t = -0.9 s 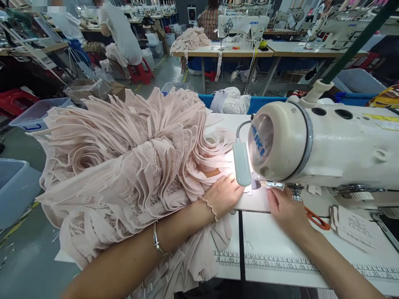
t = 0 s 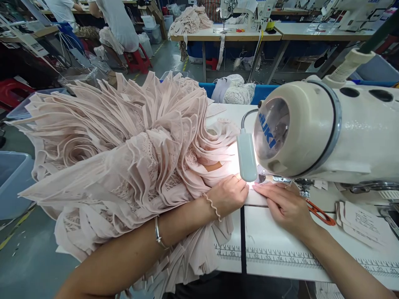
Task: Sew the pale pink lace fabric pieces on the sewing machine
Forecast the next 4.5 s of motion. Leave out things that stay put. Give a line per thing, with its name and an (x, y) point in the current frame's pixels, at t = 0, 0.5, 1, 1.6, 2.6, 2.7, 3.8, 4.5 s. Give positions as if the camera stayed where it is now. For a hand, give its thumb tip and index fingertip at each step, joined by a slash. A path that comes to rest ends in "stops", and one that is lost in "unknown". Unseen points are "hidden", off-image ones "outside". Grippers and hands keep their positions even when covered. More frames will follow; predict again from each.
pale pink fabric piece: (251, 188) (250, 187) (249, 186) (249, 183) (249, 176) (249, 176) (245, 179) (246, 180)
left hand: (244, 186)/(242, 191) (244, 187)/(241, 193) (238, 188)/(249, 186) (239, 179)/(248, 182) (242, 177)/(239, 182) (242, 177)/(239, 181) (240, 178)/(243, 175) (240, 178)/(242, 177)

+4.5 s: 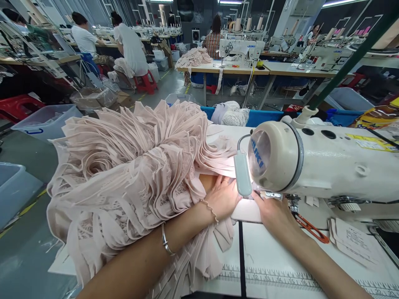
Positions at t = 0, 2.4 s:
pale pink fabric piece: (243, 196) (231, 197)
left hand: (238, 194)/(240, 193) (230, 194)/(227, 197)
right hand: (265, 205)/(249, 190) (307, 188)/(307, 197)

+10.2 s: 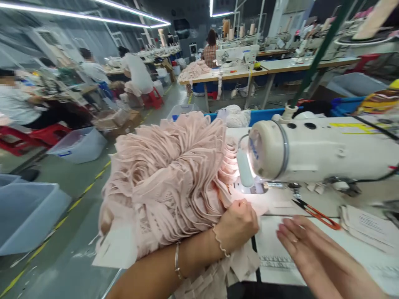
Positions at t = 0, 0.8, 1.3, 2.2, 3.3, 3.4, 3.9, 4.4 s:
pale pink fabric piece: (254, 204) (256, 207) (266, 208) (260, 203) (258, 199) stops
left hand: (250, 212)/(248, 214) (245, 206)/(245, 208) (256, 212)/(258, 209) (251, 211)/(253, 207) (252, 206)/(255, 198) (246, 202)/(255, 194) (255, 214)/(260, 199) (256, 211)/(260, 208)
right hand: (309, 228)/(296, 219) (267, 211)/(257, 213) (277, 219)/(264, 218) (283, 202)/(269, 198) (265, 196)/(266, 201) (264, 197)/(264, 199) (266, 196)/(265, 200) (266, 206)/(256, 196)

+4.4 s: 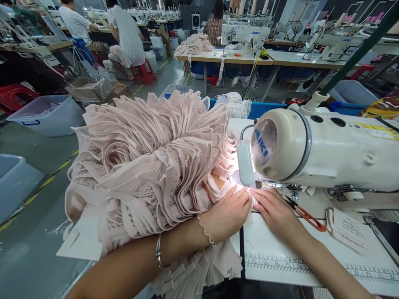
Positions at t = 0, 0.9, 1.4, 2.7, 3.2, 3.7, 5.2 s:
left hand: (246, 206)/(250, 203) (251, 203)/(252, 197) (249, 200)/(251, 195) (237, 191)/(238, 196) (240, 191)/(242, 191) (244, 197)/(242, 198) (238, 197)/(242, 197)
right hand: (257, 203)/(248, 192) (266, 196)/(249, 185) (263, 196)/(248, 187) (268, 197)/(249, 190) (268, 197)/(252, 189) (260, 197)/(254, 198) (267, 201)/(251, 201)

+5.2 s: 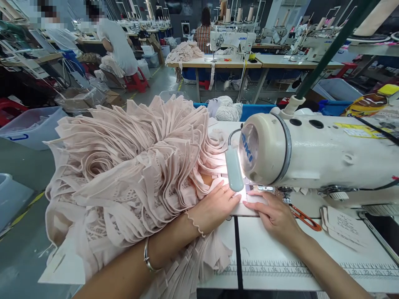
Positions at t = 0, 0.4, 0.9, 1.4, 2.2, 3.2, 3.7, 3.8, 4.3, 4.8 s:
pale pink fabric piece: (242, 194) (242, 194) (242, 194) (241, 195) (241, 195) (240, 189) (240, 190) (242, 189) (239, 184) (238, 185)
left hand: (233, 202)/(237, 202) (228, 200)/(237, 200) (235, 200)/(236, 202) (235, 201)/(236, 202) (231, 200)/(237, 199) (234, 192)/(240, 192) (232, 195)/(228, 202) (231, 194)/(228, 202) (227, 184)/(231, 183) (225, 185)/(228, 184)
right hand: (262, 204)/(246, 205) (261, 203)/(245, 202) (260, 202)/(245, 201) (259, 203)/(245, 202) (264, 204)/(244, 203) (262, 200)/(244, 193) (261, 199)/(243, 189) (262, 197)/(245, 186) (263, 197)/(249, 192) (263, 199)/(244, 187)

